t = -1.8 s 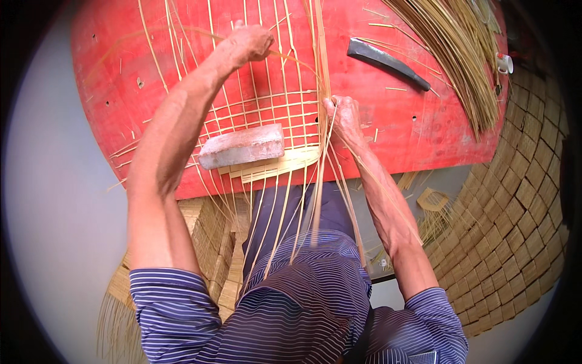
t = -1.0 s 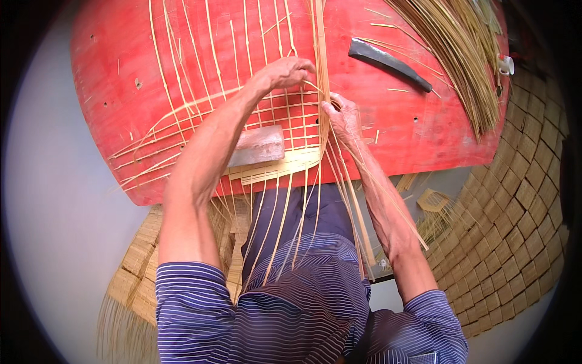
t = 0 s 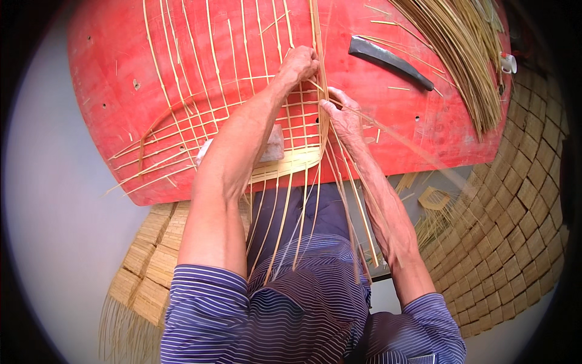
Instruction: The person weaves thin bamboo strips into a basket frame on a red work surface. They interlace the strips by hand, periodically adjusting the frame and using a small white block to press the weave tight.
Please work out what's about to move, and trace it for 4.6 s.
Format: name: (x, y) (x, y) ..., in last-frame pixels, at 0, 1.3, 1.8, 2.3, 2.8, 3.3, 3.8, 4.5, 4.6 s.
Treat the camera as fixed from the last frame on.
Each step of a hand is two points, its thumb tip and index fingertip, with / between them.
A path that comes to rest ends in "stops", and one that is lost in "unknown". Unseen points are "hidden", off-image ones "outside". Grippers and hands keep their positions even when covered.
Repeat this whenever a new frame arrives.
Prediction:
left hand: (316, 63)/(315, 67) (304, 39)/(297, 41) (261, 90)/(260, 104) (278, 79)/(283, 80) (309, 67)/(307, 67) (316, 81)/(313, 80) (310, 94)/(317, 89) (316, 82)/(321, 77) (331, 57)/(319, 50)

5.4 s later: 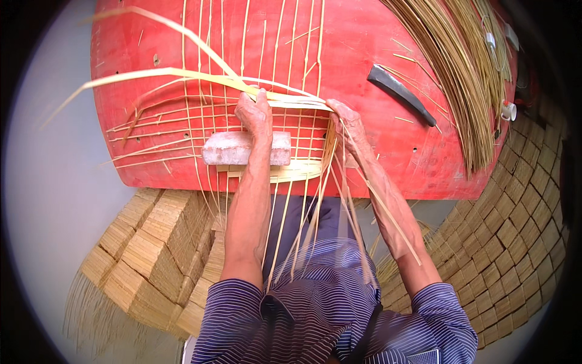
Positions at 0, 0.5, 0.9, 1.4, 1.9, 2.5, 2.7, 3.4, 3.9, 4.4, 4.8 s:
left hand: (262, 90)/(257, 90) (273, 99)/(277, 89) (277, 99)/(269, 103) (265, 89)/(268, 84) (276, 65)/(275, 70) (323, 70)/(325, 70) (319, 76)/(315, 72) (302, 103)/(302, 92) (321, 115)/(332, 107) (323, 118)/(333, 116) (317, 133)/(321, 132)
right hand: (333, 114)/(329, 102) (331, 116)/(325, 104) (331, 113)/(324, 103) (330, 116)/(324, 105) (328, 118)/(322, 107) (329, 119)/(323, 106) (331, 115)/(323, 105) (329, 120)/(322, 104) (329, 119)/(319, 106) (324, 121)/(316, 108) (323, 125)/(315, 107)

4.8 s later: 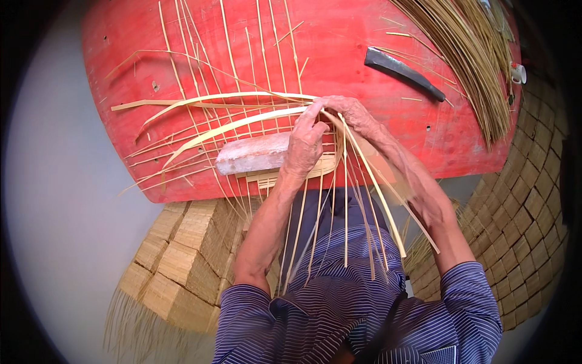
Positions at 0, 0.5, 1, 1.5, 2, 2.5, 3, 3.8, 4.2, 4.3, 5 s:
partly woven bamboo basket frame: (277, 132) (281, 132) (276, 131) (276, 129) (277, 129) (278, 130) (281, 132) (270, 137) (269, 140) (269, 139) (264, 136)
left hand: (321, 129)/(325, 128) (268, 109)/(267, 106) (252, 104)/(258, 97) (266, 115)/(252, 100) (261, 90)/(256, 76) (277, 72)/(278, 63) (267, 75)/(267, 72) (188, 96)/(205, 100) (304, 127)/(304, 122) (316, 134)/(312, 126) (307, 128)/(305, 111)
right hand: (328, 120)/(316, 103) (329, 116)/(316, 102) (329, 117)/(317, 102) (335, 113)/(316, 103) (334, 116)/(315, 106) (332, 116)/(316, 107) (331, 115)/(316, 106) (328, 111)/(317, 103) (331, 112)/(318, 100) (331, 112)/(317, 100) (314, 111)/(305, 103)

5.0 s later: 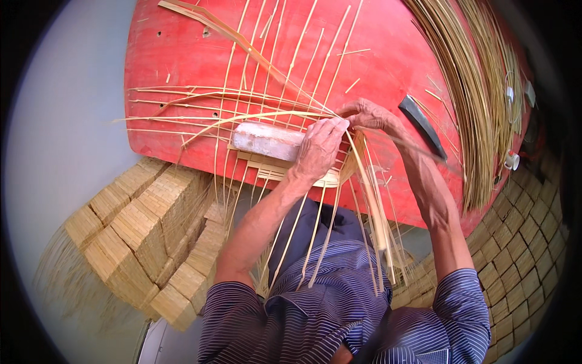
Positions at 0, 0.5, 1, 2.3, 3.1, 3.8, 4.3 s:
left hand: (337, 136)/(344, 122) (299, 115)/(294, 111) (299, 92)/(287, 86) (283, 94)/(286, 93) (266, 67)/(258, 72) (246, 91)/(236, 87) (254, 97)/(254, 90)
right hand: (344, 126)/(336, 116) (345, 125)/(335, 116) (341, 127)/(325, 111) stops

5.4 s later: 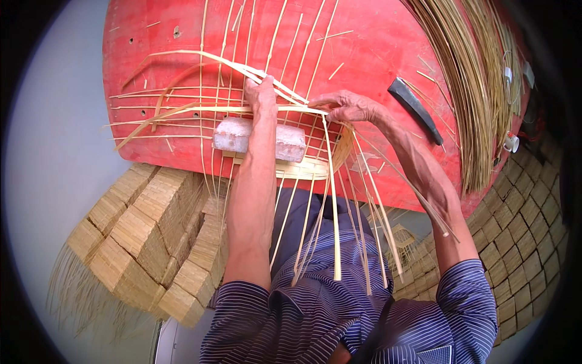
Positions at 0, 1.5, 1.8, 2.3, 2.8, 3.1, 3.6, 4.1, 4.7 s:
partly woven bamboo basket frame: (282, 126) (267, 124) (272, 120) (282, 120) (282, 121) (281, 121) (280, 129) stops
left hand: (269, 74)/(263, 75) (312, 103)/(318, 96) (297, 104)/(292, 96) (321, 98)/(310, 95) (320, 99)/(310, 97) (317, 100)/(307, 96) (263, 95)/(258, 77) (254, 99)/(253, 97) (271, 87)/(259, 87)
right hand: (332, 118)/(311, 104) (316, 100)/(304, 93) (312, 95)/(308, 92) (316, 99)/(311, 97) (319, 99)/(316, 97) (319, 101)/(316, 99) (316, 120)/(313, 113) (318, 119)/(313, 110) (317, 124)/(301, 110)

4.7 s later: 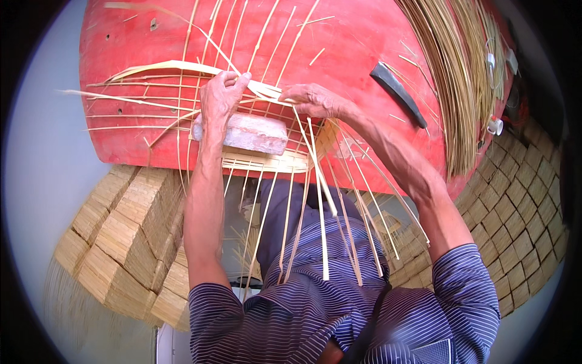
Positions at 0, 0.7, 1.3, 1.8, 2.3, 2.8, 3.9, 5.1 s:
partly woven bamboo basket frame: (262, 116) (261, 117) (267, 118) (271, 121) (259, 119) (256, 119) (242, 121) (242, 118)
left hand: (248, 75)/(235, 76) (251, 63)/(251, 58) (256, 67)/(255, 55) (273, 99)/(283, 93) (244, 69)/(249, 68) (238, 68)/(241, 68) (238, 82)/(233, 79) (220, 53)/(218, 56)
right hand: (297, 111)/(279, 98) (301, 99)/(286, 90) (261, 63)/(252, 66) (278, 99)/(268, 89) (279, 95)/(274, 89) (277, 94)/(276, 88) (278, 104)/(272, 94) (281, 105)/(265, 84)

